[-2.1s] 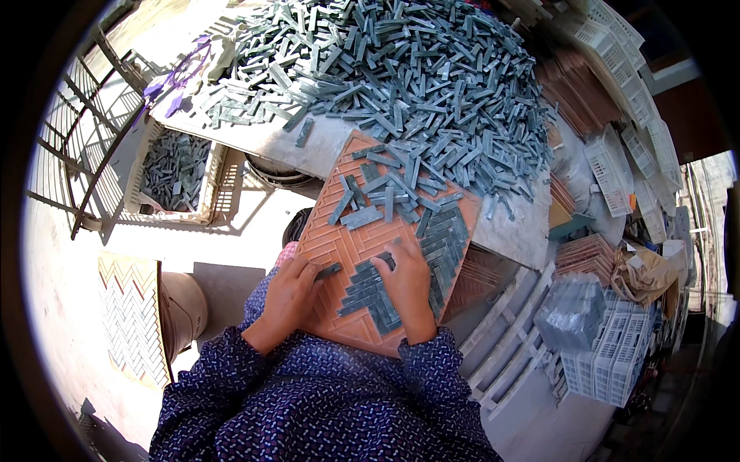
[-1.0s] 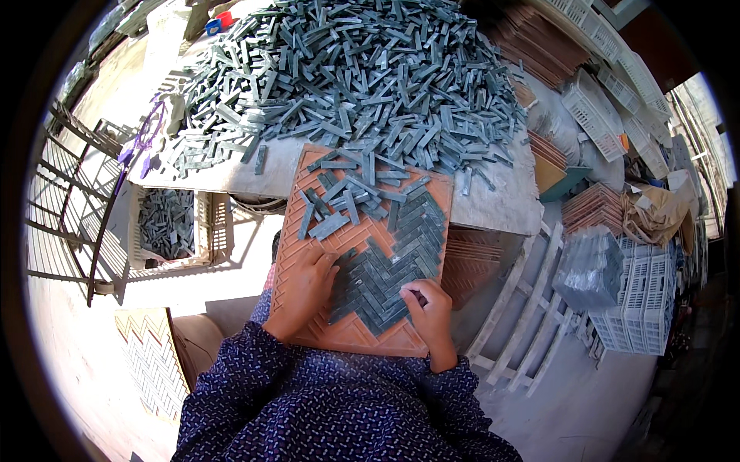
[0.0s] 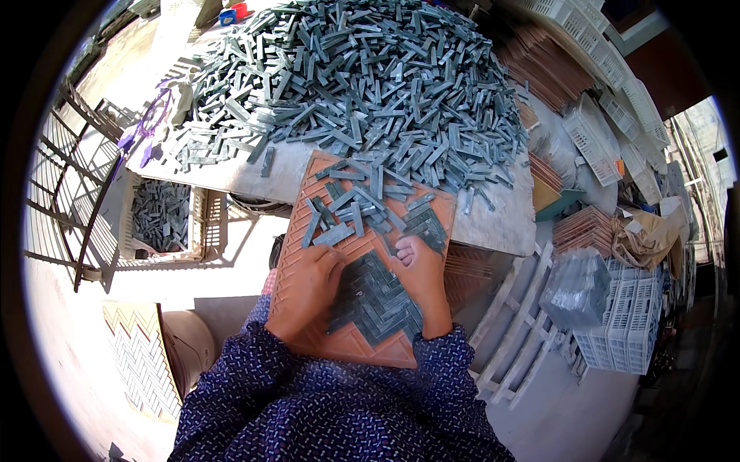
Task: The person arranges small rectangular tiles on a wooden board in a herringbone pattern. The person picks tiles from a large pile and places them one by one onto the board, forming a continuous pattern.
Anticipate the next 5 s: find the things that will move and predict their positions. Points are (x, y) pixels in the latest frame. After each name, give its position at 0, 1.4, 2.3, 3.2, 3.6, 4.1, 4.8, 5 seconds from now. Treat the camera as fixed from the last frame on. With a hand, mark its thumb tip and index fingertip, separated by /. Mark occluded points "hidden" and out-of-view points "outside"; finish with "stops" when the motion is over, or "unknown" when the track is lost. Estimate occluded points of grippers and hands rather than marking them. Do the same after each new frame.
gray-green rectangular tile: (390, 245) (360, 252) hidden hidden hidden hidden hidden hidden
gray-green rectangular tile: hidden hidden hidden (327, 244) (319, 244) (325, 242) (301, 284) (304, 285)
gray-green rectangular tile: hidden hidden hidden (332, 247) (332, 247) (330, 248) (321, 297) (315, 297)
left hand: (340, 267)/(342, 260) (326, 262)/(327, 246) (323, 280)/(326, 261) (319, 266)/(319, 250) (314, 268)/(312, 260) (311, 259)/(314, 243) (289, 298)/(284, 282) (292, 298)/(290, 281)
right hand: (391, 258)/(399, 247) (367, 249)/(371, 236) (352, 238)/(348, 228) (360, 255)/(368, 246) (343, 258)/(350, 255) (341, 248)/(340, 231) (326, 303)/(328, 293) (320, 304)/(321, 288)

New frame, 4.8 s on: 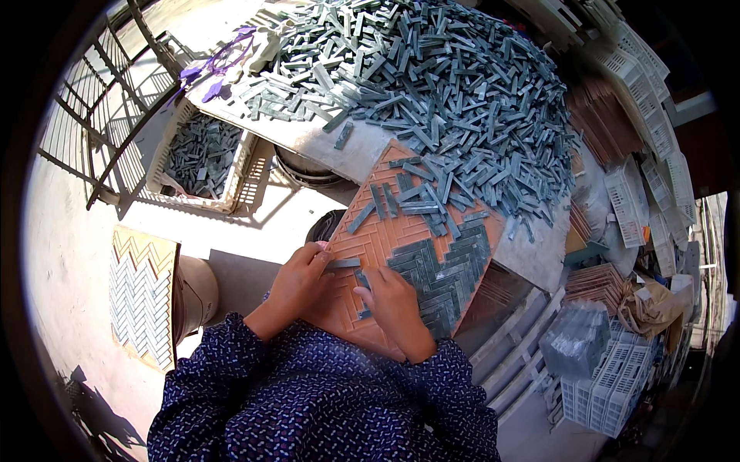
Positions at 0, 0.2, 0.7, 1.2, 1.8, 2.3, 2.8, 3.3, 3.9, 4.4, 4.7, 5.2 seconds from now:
gray-green rectangular tile: (343, 263) (345, 266) (325, 286) (328, 287) (334, 285) (334, 281) (332, 283) hidden hidden hidden hidden hidden
gray-green rectangular tile: (363, 281) (357, 279) (346, 291) (349, 299) stops
gray-green rectangular tile: (361, 217) (361, 217) (361, 217) (361, 217) (361, 217) (361, 217) (361, 217) (361, 217) (360, 218) (332, 272) (333, 276) (335, 278)
gray-green rectangular tile: (378, 202) (378, 202) (378, 202) (378, 202) (378, 202) (378, 202) (378, 202) (378, 200) (354, 289) (355, 298) stops
left hand: (326, 274)/(326, 258) (329, 275)/(332, 258) (313, 298)/(314, 285) (314, 298)/(317, 287) (321, 294)/(322, 280) (318, 289)/(325, 279) (312, 291)/(323, 276) (317, 296)/(334, 275) (351, 240)/(353, 220) (312, 282)/(318, 268) (311, 287)/(317, 274) (313, 284)/(321, 276)
right hand: (363, 288)/(368, 279) (357, 288)/(362, 272) (347, 302)/(349, 278) (348, 311)/(348, 285) (362, 276)/(368, 265) (367, 285)/(372, 275) (374, 285)/(378, 277) (375, 226)/(381, 221) (354, 294)/(362, 284) (353, 290)/(349, 272) (366, 289)/(369, 267) (372, 289)/(375, 275)

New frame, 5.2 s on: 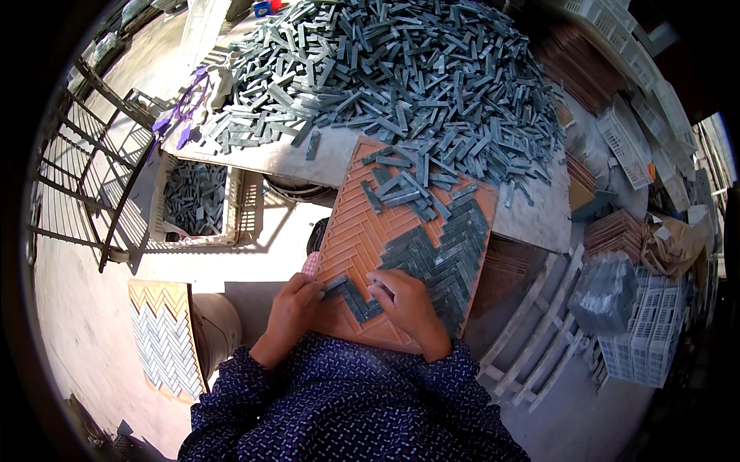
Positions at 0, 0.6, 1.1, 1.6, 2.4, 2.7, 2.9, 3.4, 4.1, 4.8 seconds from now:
gray-green rectangular tile: (371, 198) (371, 198) (371, 198) (359, 202) (333, 271) (333, 272) (335, 272) (337, 272) (337, 272) hidden
gray-green rectangular tile: hidden hidden hidden (386, 225) (360, 267) (358, 278) (360, 283) hidden hidden hidden
gray-green rectangular tile: hidden hidden hidden hidden (392, 228) (392, 228) (392, 228) (389, 227) (392, 240) (357, 257)
left hand: (317, 295)/(322, 285) (333, 292)/(330, 280) (319, 281)/(321, 275) (352, 214)/(358, 200) (321, 284)/(323, 264) (320, 288)/(323, 273) (319, 288)/(324, 276) (308, 279)/(306, 272) (313, 282)/(310, 272) (310, 293)/(312, 284)
right hand: (372, 288)/(373, 273) (415, 220)/(422, 203) (398, 220)/(394, 213) (388, 233)/(392, 219) (360, 271)/(352, 255) (365, 284)/(356, 266) (373, 276)/(371, 256) (392, 247)/(392, 235) (393, 238)/(388, 219) (351, 261)/(357, 249)

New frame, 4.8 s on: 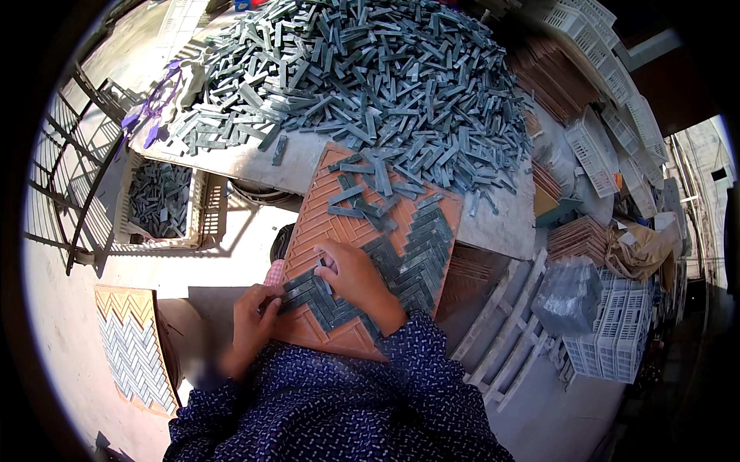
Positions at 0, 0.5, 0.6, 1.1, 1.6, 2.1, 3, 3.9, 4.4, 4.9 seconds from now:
gray-green rectangular tile: hidden hidden hidden (291, 289) (326, 297) (352, 311) hidden hidden hidden hidden
gray-green rectangular tile: hidden hidden hidden hidden hidden hidden (379, 217) (426, 287) (425, 283) hidden
gray-green rectangular tile: hidden hidden hidden hidden hidden hidden hidden (281, 243) (278, 284) (285, 297)
left hand: (277, 301)/(279, 293) (283, 307)/(282, 294) (285, 309)/(283, 295) (274, 300)/(275, 290) (311, 303)/(323, 293) (352, 325)/(359, 309) (202, 193)/(208, 188) (275, 261)/(273, 255) (271, 296)/(269, 288) (273, 309)/(275, 296)
right hand: (318, 269)/(324, 258) (330, 285)/(323, 264) (331, 280)/(326, 257) (436, 302)/(439, 300) (426, 298)/(435, 297) (360, 328)/(372, 321) (381, 224)/(385, 214) (426, 297)/(436, 287) (427, 296)/(434, 294) (429, 294)/(434, 296)

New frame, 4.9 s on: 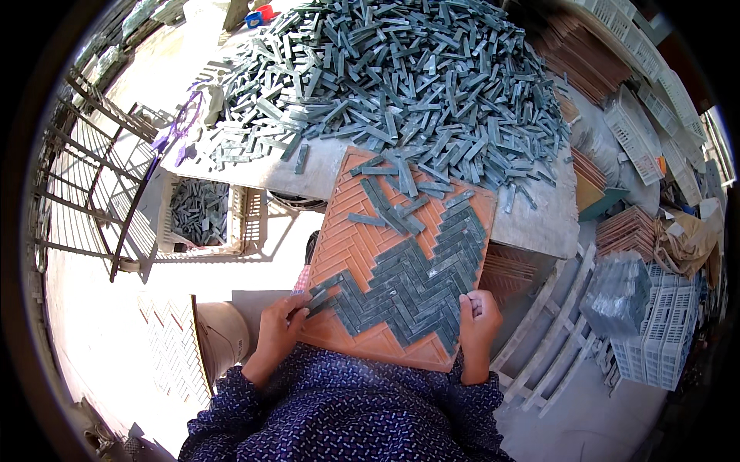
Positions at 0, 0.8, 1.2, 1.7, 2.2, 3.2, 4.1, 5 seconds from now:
gray-green rectangular tile: (365, 219) (365, 219) (365, 219) (357, 240) (353, 265) (357, 265) hidden hidden
left hand: (303, 312)/(306, 300) (316, 307)/(314, 299) (320, 305)/(317, 303) (327, 306)/(324, 301) (318, 299)/(314, 294) (317, 299)/(315, 295) (383, 230)/(389, 209) (330, 281)/(327, 275)
right hand: (462, 296)/(468, 298) (461, 305)/(463, 305) (402, 262)/(405, 255) (369, 255)/(375, 243) (365, 270)/(358, 251) (365, 265)/(360, 258) (394, 231)/(399, 215) (421, 235)/(429, 225)

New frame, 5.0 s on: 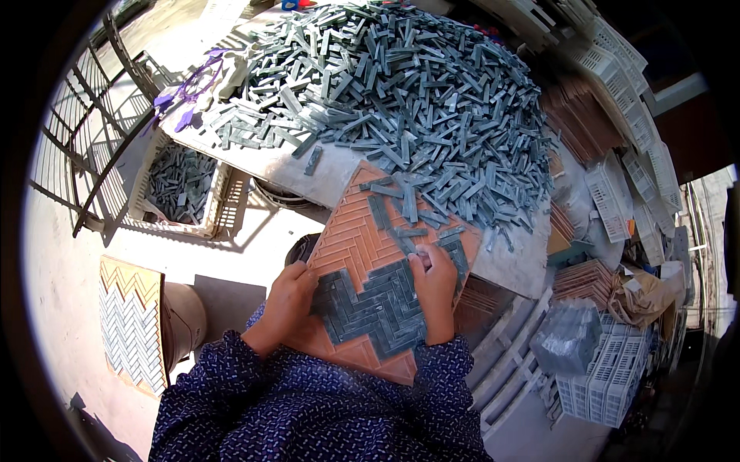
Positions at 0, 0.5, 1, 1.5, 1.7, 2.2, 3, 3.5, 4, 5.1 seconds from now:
gray-green rectangular tile: (404, 243) (390, 250) (327, 265) (321, 251) (319, 259) (323, 266) (338, 264) hidden hidden hidden
gray-green rectangular tile: (410, 246) (399, 251) (336, 265) (362, 262) (357, 273) (355, 267) hidden hidden hidden hidden
gray-green rectangular tile: (377, 213) (377, 213) (377, 213) (377, 213) (377, 213) (377, 213) (377, 213) (378, 217) (377, 215) (325, 241)
left hand: (314, 287)/(314, 281) (320, 272)/(320, 268) (320, 272)/(320, 263) (320, 262)/(318, 256) (314, 264)/(314, 257) (311, 274)/(314, 265) (325, 267)/(327, 264) (368, 213)/(378, 210) (363, 215)/(374, 209) (312, 251)/(321, 235)
right hand: (410, 258)/(419, 250) (388, 260)/(400, 247) (331, 279)/(344, 263) (353, 275)/(363, 270) (360, 278)/(366, 270) (354, 266)/(354, 251) (380, 284)/(385, 271) (400, 305)/(405, 295) (397, 305)/(402, 296) (342, 248)/(344, 245)

